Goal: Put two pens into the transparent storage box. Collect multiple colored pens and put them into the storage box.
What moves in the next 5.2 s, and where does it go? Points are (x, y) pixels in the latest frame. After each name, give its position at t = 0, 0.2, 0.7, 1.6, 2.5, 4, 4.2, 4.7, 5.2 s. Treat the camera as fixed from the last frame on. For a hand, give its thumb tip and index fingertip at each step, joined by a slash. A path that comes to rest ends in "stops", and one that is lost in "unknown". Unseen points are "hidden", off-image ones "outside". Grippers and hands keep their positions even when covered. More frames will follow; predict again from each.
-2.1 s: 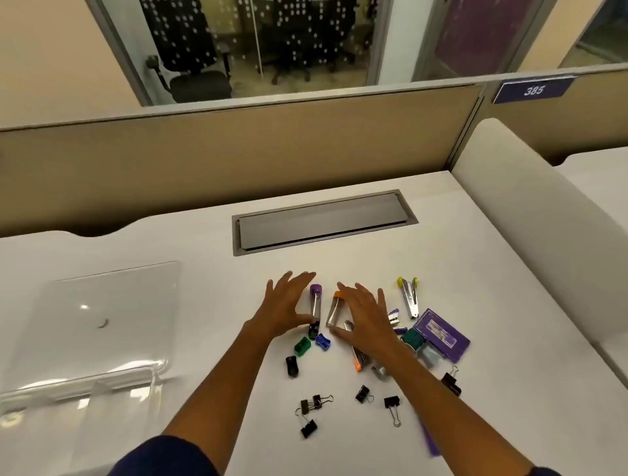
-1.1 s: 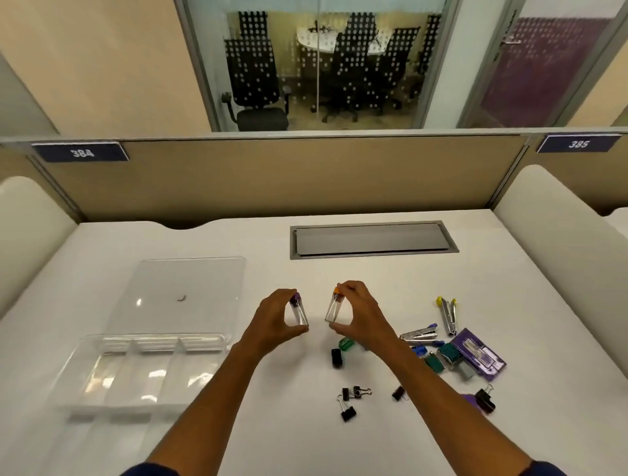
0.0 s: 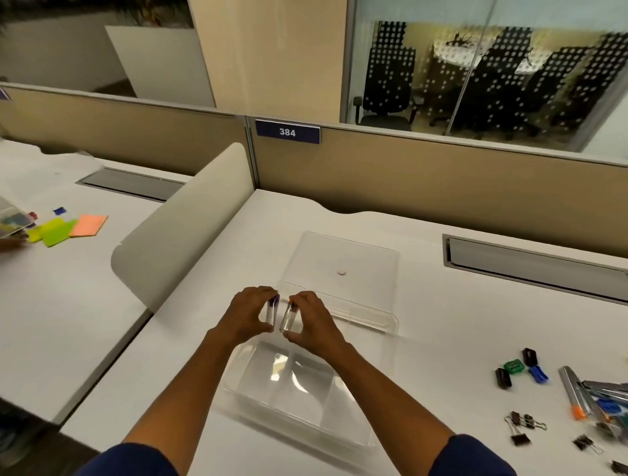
clear pen tube with purple cap: (272, 310) (275, 311) (280, 314) (288, 320) stops
clear pen tube with orange cap: (289, 315) (290, 316) (293, 319) (298, 325) stops
bunch of gray pens with colored caps: (595, 396) (595, 396) (595, 396) (595, 396) (602, 387) (587, 373) (569, 363) (551, 357) (539, 350)
left hand: (275, 331)/(277, 297) (277, 329)/(279, 295) (335, 312)/(329, 282) (532, 386)/(533, 354) (586, 407)/(590, 397) (620, 350)/(625, 376) (594, 340)/(599, 362) (570, 344)/(586, 360) (549, 345)/(557, 338)
right hand: (284, 334)/(290, 303) (282, 332)/(290, 302) (347, 330)/(366, 292) (566, 410)/(590, 385) outside outside outside outside (573, 369)/(560, 356)

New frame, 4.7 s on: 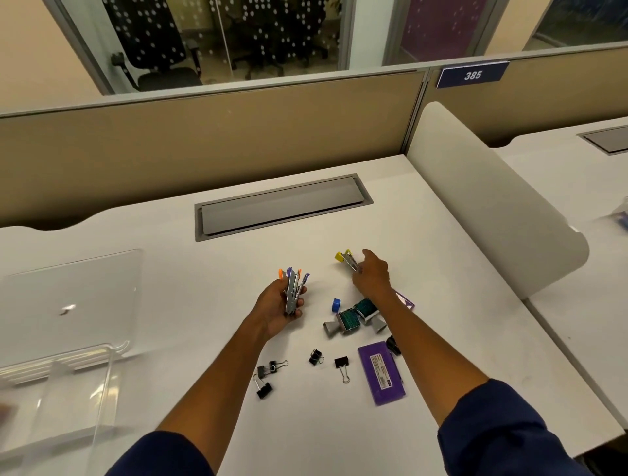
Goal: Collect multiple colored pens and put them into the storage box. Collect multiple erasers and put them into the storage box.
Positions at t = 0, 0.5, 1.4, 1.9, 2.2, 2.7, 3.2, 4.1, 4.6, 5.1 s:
bunch of gray pens with colored caps: (292, 291) (270, 295) (51, 375) (21, 398) (16, 410) (19, 410) stops
left hand: (289, 277)/(304, 285) (261, 293)/(271, 280) (6, 389)/(23, 371) outside outside outside/(16, 361) (182, 339)/(187, 331) (240, 339)/(245, 321) (260, 330)/(254, 333) (254, 325)/(256, 319)
right hand: (358, 275)/(364, 255) (276, 309)/(270, 299) (27, 395)/(35, 382) (0, 427)/(1, 422) outside (52, 374)/(60, 345) (216, 348)/(212, 326) (264, 331)/(274, 306) (280, 314)/(274, 288) (266, 319)/(274, 300)

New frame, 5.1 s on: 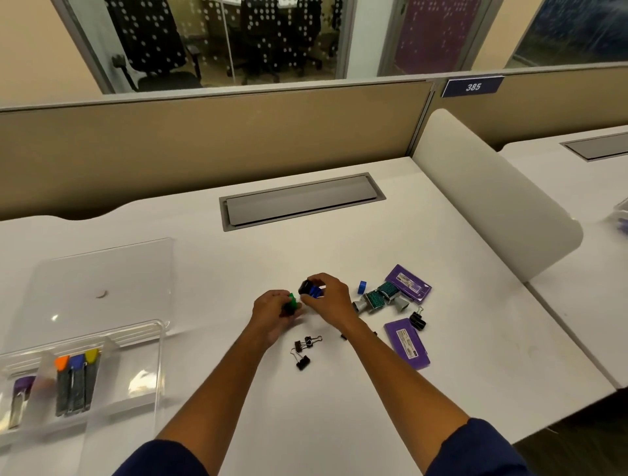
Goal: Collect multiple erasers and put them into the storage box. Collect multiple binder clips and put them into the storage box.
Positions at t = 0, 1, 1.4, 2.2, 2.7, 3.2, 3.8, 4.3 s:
bunch of blue, green and black erasers: (301, 296) (284, 307) (243, 310) (121, 365) (129, 368) (137, 370) stops
left hand: (292, 303)/(293, 298) (270, 284)/(295, 294) (213, 299)/(249, 293) (50, 368)/(103, 352) (105, 341)/(141, 330) (279, 350)/(280, 335) (300, 352)/(307, 351) (291, 349)/(291, 343)
right hand: (303, 297)/(309, 281) (332, 285)/(329, 273) (245, 305)/(242, 284) (119, 345)/(108, 345) (188, 322)/(170, 320) (308, 343)/(298, 326) (339, 344)/(340, 329) (322, 338)/(316, 328)

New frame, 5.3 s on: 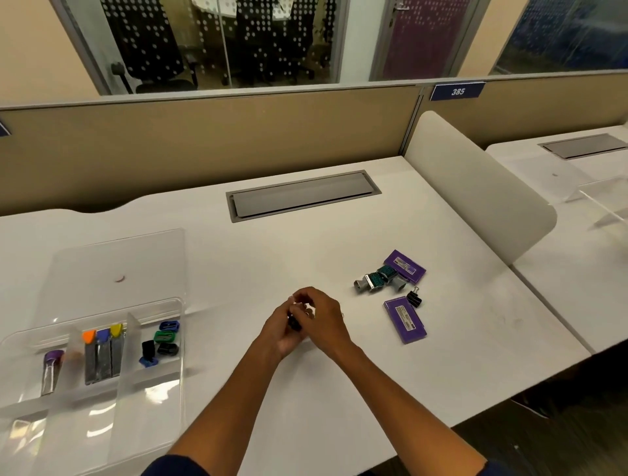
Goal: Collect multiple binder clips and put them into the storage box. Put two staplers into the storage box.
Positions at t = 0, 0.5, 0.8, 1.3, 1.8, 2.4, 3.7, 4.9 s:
bunch of black binder clips: (295, 319) (276, 323) (277, 326) (249, 316) (111, 372) (21, 448) stops
green and gray stamp-like stapler: (370, 282) (370, 282) (370, 282) (370, 282) (370, 282) (370, 282) (370, 282) (323, 274)
green and gray stamp-like stapler: (394, 278) (394, 278) (394, 278) (394, 278) (394, 278) (394, 278) (394, 278) (357, 272)
left hand: (298, 299)/(306, 303) (269, 306)/(285, 313) (268, 310)/(288, 316) (216, 312)/(248, 303) (38, 381)/(93, 356) outside (325, 289)/(329, 288) (321, 282)/(317, 281)
right hand: (295, 307)/(294, 297) (336, 321)/(321, 314) (325, 320)/(323, 313) (255, 304)/(243, 299) (91, 358)/(76, 366) outside (337, 288)/(332, 282) (360, 280)/(369, 267)

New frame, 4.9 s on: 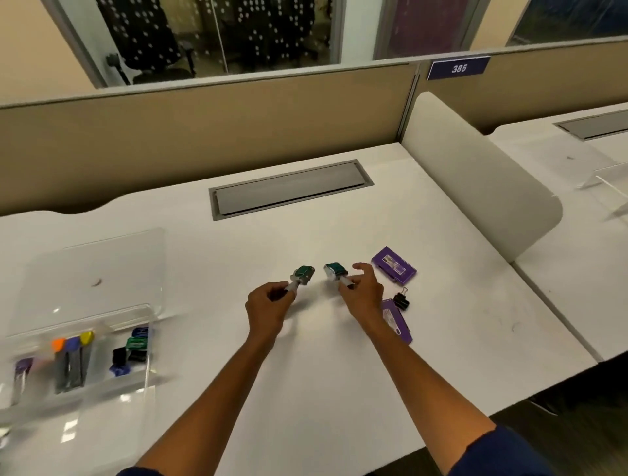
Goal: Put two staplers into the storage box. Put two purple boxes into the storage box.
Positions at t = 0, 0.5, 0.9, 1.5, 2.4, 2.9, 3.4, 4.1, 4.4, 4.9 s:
green and gray stamp-like stapler: (300, 278) (131, 323) outside (31, 432) (56, 426) stops
green and gray stamp-like stapler: (339, 274) (161, 327) (34, 437) (53, 446) stops
flat purple box with gray underside: (395, 321) (395, 321) (395, 321) (395, 321) (395, 321) (395, 321) (392, 326) (310, 281) (257, 283) (131, 312)
flat purple box with gray underside: (394, 266) (394, 266) (394, 266) (394, 266) (394, 266) (394, 266) (394, 266) (387, 262) (334, 252) (168, 297)
left hand: (296, 287)/(292, 286) (124, 346)/(113, 340) outside (11, 468)/outside (149, 346)/(145, 339) (319, 313)/(314, 297) (408, 347)/(392, 302) (311, 279)/(312, 275) (225, 277)/(258, 276) (104, 319)/(139, 304)
right hand: (341, 283)/(351, 268) (155, 344)/(172, 323) (21, 455)/(44, 437) (44, 410)/(53, 404) (209, 315)/(205, 304) (334, 300)/(337, 288) (406, 297)/(410, 286) (386, 278)/(399, 260) (328, 265)/(340, 248) (178, 290)/(178, 294)

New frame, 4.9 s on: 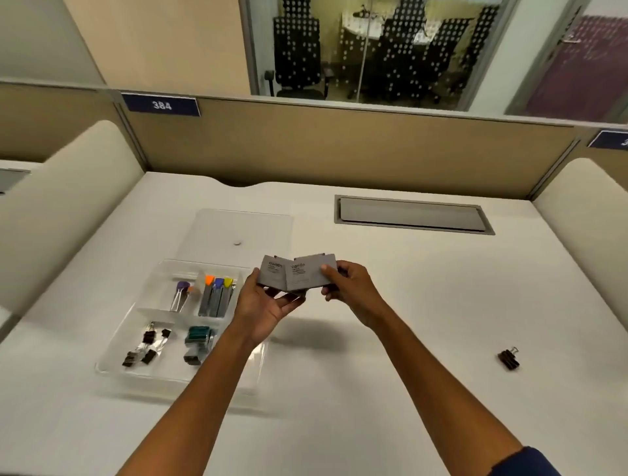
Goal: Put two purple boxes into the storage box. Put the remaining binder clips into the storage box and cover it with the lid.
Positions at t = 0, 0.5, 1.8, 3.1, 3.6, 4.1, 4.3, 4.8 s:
flat purple box with gray underside: (276, 273) (237, 307) (248, 359) stops
flat purple box with gray underside: (312, 271) (250, 297) (248, 357) stops
black binder clip: (507, 355) (507, 355) (507, 355) (507, 355) (510, 354) (486, 330) (443, 310) (325, 289)
black binder clip: (511, 363) (511, 363) (511, 363) (521, 366) (555, 376) (525, 350) (480, 328) (353, 296)
left hand: (264, 270)/(285, 269) (215, 295)/(227, 292) (302, 286)/(302, 269) (477, 350)/(479, 327) (523, 362)/(507, 356) (493, 337)/(487, 334) (450, 317)/(447, 313) (331, 294)/(327, 292)
right hand: (324, 267)/(319, 271) (257, 290)/(261, 290) (337, 302)/(342, 287) (513, 368)/(527, 359) (547, 376)/(566, 365) (519, 352)/(534, 341) (474, 332)/(481, 320) (348, 302)/(353, 288)

